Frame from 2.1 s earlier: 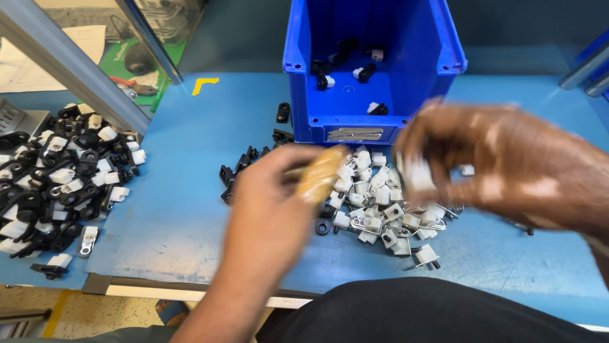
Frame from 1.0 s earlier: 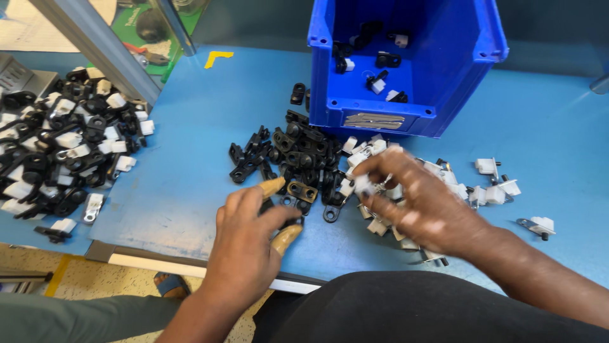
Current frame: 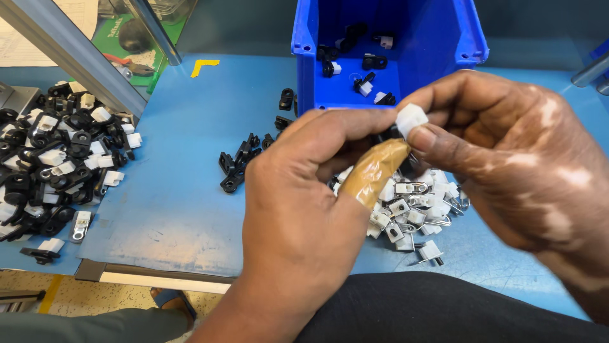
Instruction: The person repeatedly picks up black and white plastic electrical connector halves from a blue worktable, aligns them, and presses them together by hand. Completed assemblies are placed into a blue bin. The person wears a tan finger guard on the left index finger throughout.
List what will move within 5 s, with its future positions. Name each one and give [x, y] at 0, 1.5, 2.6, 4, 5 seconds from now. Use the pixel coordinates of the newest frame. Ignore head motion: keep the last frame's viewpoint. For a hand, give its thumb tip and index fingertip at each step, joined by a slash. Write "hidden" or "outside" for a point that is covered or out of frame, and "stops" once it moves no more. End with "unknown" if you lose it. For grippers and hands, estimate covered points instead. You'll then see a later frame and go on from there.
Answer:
black oval connector half: [398, 136] [417, 114] [320, 138] [340, 49] [340, 49]
white connector half with metal tab: [411, 119] [469, 108] [342, 141] [349, 43] [349, 43]
black oval connector half: hidden hidden hidden [325, 167] [357, 125]
white connector half with metal tab: hidden hidden hidden [381, 153] [371, 104]
left hand: [393, 150]/[391, 106] [391, 120]/[382, 89] [303, 114]/[308, 94] [308, 150]/[321, 154] [335, 126]/[354, 83]
right hand: [409, 138]/[401, 110] [442, 126]/[447, 109] [281, 141]/[325, 78] [382, 162]/[368, 146] [377, 127]/[380, 83]

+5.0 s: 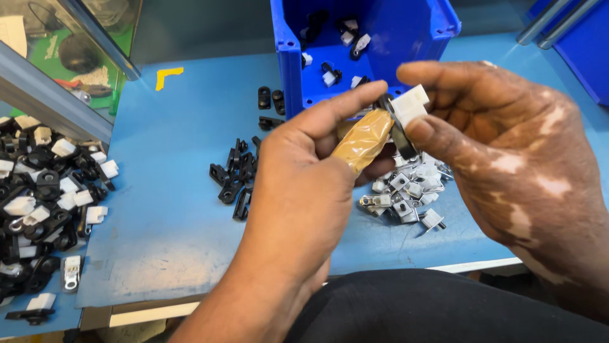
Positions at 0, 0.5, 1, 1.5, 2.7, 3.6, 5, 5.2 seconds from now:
black oval connector half: [398, 129] [403, 132] [397, 134] [409, 110] [407, 109] hidden [334, 68] [334, 68]
white connector half with metal tab: [410, 105] [416, 107] [417, 102] [432, 89] [432, 100] [430, 113] hidden hidden
black oval connector half: hidden hidden hidden hidden hidden hidden [357, 179] [365, 160]
white connector half with metal tab: hidden hidden hidden hidden hidden hidden [374, 162] [382, 138]
left hand: [378, 134]/[388, 84] [374, 97]/[390, 102] [373, 136]/[383, 86] [382, 113]/[380, 72] [394, 86]/[384, 37] [392, 119]/[380, 79] [335, 165]/[350, 164] [335, 141]/[349, 145]
right hand: [423, 129]/[414, 81] [417, 130]/[416, 90] [432, 135]/[428, 93] [431, 108]/[460, 73] [415, 113]/[425, 76] [392, 156]/[415, 115] [365, 172]/[361, 147] [384, 159]/[386, 133]

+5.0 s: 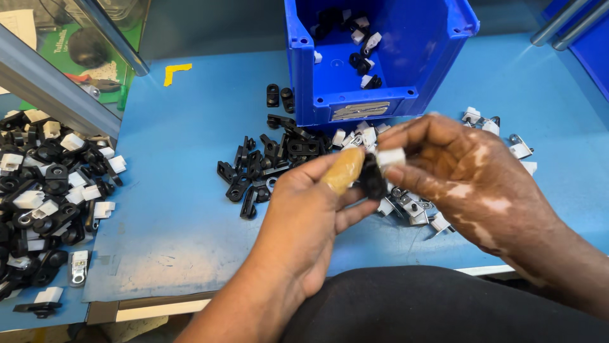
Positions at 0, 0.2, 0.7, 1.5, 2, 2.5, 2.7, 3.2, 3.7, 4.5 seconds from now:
black oval connector half: [372, 176] [382, 157] [403, 144] [404, 142] [392, 121] [369, 118] [361, 117] [506, 86] [465, 87] hidden
white connector half with metal tab: [390, 159] [399, 135] [405, 107] [428, 94] [438, 96] [390, 121] [398, 123] [484, 123] [469, 91] [335, 88]
black oval connector half: hidden hidden hidden hidden hidden hidden hidden hidden [384, 219] [347, 207]
left hand: [351, 162]/[365, 161] [352, 137]/[366, 141] [380, 141]/[382, 105] [378, 128]/[385, 93] [371, 108]/[369, 86] [346, 117]/[350, 89] [334, 137]/[342, 89] [476, 107]/[472, 67] [394, 102]/[404, 70] [350, 215]/[339, 197]
right hand: [382, 169]/[377, 144] [401, 156]/[403, 129] [411, 124]/[404, 101] [421, 117]/[445, 74] [423, 112]/[445, 74] [360, 119]/[380, 114] [370, 120]/[385, 108] [470, 152]/[526, 104] [473, 121]/[496, 67] [441, 121]/[442, 89]

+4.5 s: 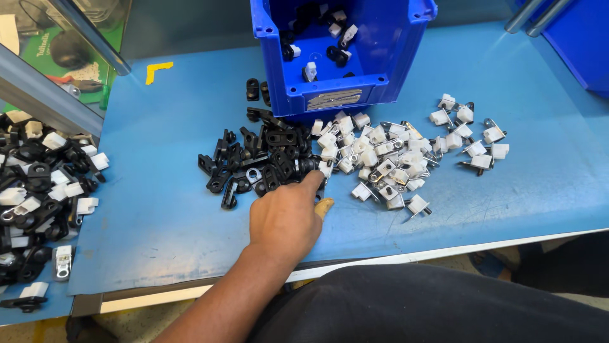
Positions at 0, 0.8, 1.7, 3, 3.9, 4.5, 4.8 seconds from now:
black oval connector half: [319, 194] [304, 218] [344, 137] [393, 81] [376, 104] [387, 69] [369, 122]
white connector half with metal tab: [363, 191] [351, 199] [360, 146] hidden hidden [360, 96] [374, 131]
left hand: [327, 204]/[317, 187] [318, 222]/[310, 195] [331, 136]/[356, 152] [376, 112]/[366, 74] [364, 73]/[354, 33] [360, 75]/[363, 40] [302, 193]/[306, 180]
right hand: [407, 105]/[407, 72] [360, 210]/[353, 186] [380, 153]/[374, 123] [393, 105]/[429, 66] [368, 124]/[397, 60] [365, 136]/[413, 87] [375, 158]/[386, 113]

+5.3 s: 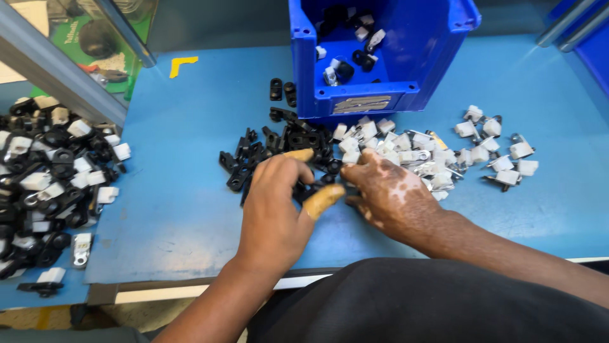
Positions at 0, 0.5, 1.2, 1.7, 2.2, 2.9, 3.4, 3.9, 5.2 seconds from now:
black oval connector half: [306, 191] [338, 173] [423, 129] [391, 115] [425, 126] [448, 62] [444, 99] hidden [397, 174]
white connector half with metal tab: hidden [377, 157] [425, 85] [413, 91] [462, 61] [476, 64] [501, 70] [561, 64] [412, 179]
left hand: [337, 190]/[309, 175] [321, 160]/[335, 150] [386, 126]/[385, 99] [369, 121]/[360, 83] [418, 95]/[415, 48] [417, 116]/[400, 78] [430, 64]/[421, 55] [444, 101]/[447, 43] [344, 139]/[344, 140]
right hand: [355, 206]/[352, 182] [382, 170]/[373, 146] [424, 99]/[422, 69] [424, 119]/[432, 71] [438, 98]/[470, 46] [459, 102]/[502, 50] [479, 94]/[490, 55] [509, 66]/[514, 58] [405, 155]/[403, 124]

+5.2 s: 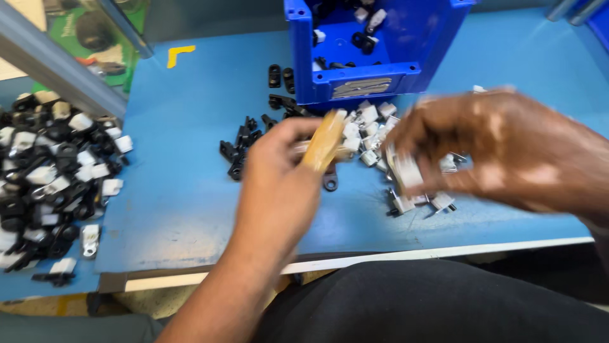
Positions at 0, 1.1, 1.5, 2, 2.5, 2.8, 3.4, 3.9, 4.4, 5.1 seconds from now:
white connector half with metal tab: [407, 171] outside stops
black oval connector half: [329, 178] [332, 140] [359, 110] [393, 83] [404, 62] [417, 111] [428, 103] [443, 74] [459, 46] [475, 86]
white connector half with metal tab: hidden [395, 171] [390, 115] [419, 48] [433, 51] [435, 52] [460, 46] [493, 39] [484, 76] [486, 102]
left hand: [335, 132]/[337, 133] [313, 134]/[333, 133] [333, 121]/[367, 137] [369, 116]/[374, 55] [422, 64]/[424, 1] [376, 112]/[372, 94] [390, 101]/[382, 67] [399, 84]/[389, 34] [421, 80]/[417, 16] [437, 83]/[434, 51]
right hand: [399, 147]/[397, 114] [400, 166]/[387, 164] [401, 133]/[401, 97] [416, 63]/[414, 45] [448, 73]/[442, 56] [449, 105]/[455, 50] [443, 73]/[482, 15] [458, 68]/[448, 33] [466, 94]/[485, 67] [454, 148]/[515, 86]

